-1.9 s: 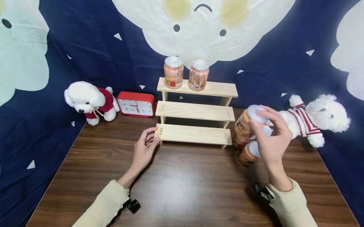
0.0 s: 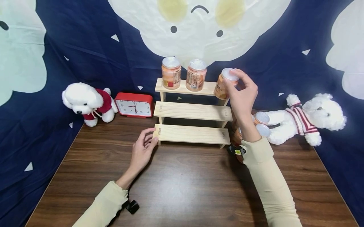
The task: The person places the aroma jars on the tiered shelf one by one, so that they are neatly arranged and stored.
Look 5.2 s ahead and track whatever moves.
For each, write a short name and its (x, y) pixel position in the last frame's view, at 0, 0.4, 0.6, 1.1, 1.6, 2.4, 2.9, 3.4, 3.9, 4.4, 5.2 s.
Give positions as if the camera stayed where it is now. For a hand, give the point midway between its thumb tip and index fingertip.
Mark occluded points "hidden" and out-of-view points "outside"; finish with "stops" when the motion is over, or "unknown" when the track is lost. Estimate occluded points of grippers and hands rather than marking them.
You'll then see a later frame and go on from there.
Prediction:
right hand: (222, 74) (224, 75) (223, 75) (222, 75) (220, 73) (230, 73) (238, 78) (248, 91) (258, 110) (261, 126) (257, 141)

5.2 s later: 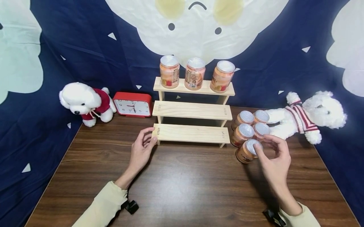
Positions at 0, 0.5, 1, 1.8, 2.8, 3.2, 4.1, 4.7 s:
orange aroma jar with silver lid: (247, 151) (248, 151) (249, 152) (249, 151) (251, 149) (245, 144) (224, 133) (213, 121)
right hand: (257, 140) (250, 147) (247, 151) (249, 150) (252, 148) (246, 142) (222, 129) (209, 116)

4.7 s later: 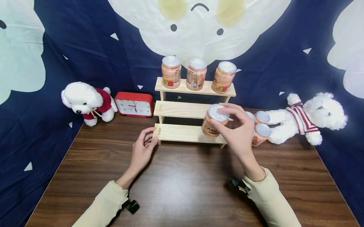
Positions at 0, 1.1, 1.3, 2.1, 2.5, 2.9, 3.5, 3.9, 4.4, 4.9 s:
orange aroma jar with silver lid: (215, 121) (187, 110) (184, 108) (182, 106) (179, 104) (175, 101) stops
right hand: (210, 116) (181, 105) (177, 103) (177, 104) (174, 102) (174, 100) (174, 101) (175, 101) (190, 102) (211, 104)

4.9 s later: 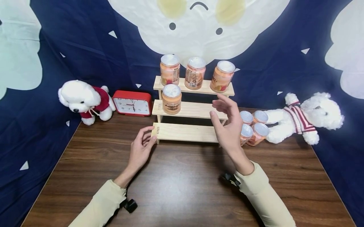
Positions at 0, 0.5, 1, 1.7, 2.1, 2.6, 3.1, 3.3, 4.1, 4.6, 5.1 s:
right hand: (210, 103) (222, 117) (235, 125) (244, 128) (241, 130) (240, 132) (237, 134) (237, 134) (241, 133) (247, 131) (239, 126)

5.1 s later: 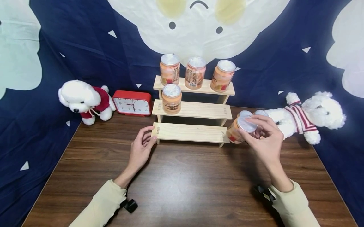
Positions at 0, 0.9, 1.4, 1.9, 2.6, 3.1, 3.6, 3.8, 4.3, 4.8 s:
orange aroma jar with silver lid: (241, 129) (222, 121) (212, 116) (203, 110) (198, 104) (197, 102) stops
right hand: (240, 125) (219, 117) (208, 111) (198, 106) (195, 99) (195, 97) (194, 96) (194, 96) (200, 96) (209, 101)

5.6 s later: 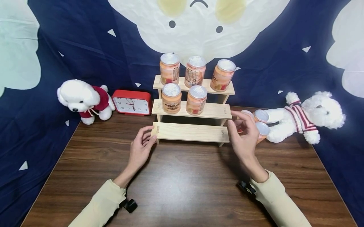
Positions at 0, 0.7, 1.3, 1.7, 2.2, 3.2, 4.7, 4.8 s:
orange aroma jar with silver lid: (259, 133) (259, 133) (259, 133) (259, 133) (256, 134) (256, 134) (249, 127) (246, 126)
right hand: (227, 116) (243, 123) (257, 128) (256, 130) (256, 131) (258, 130) (251, 126) (248, 125)

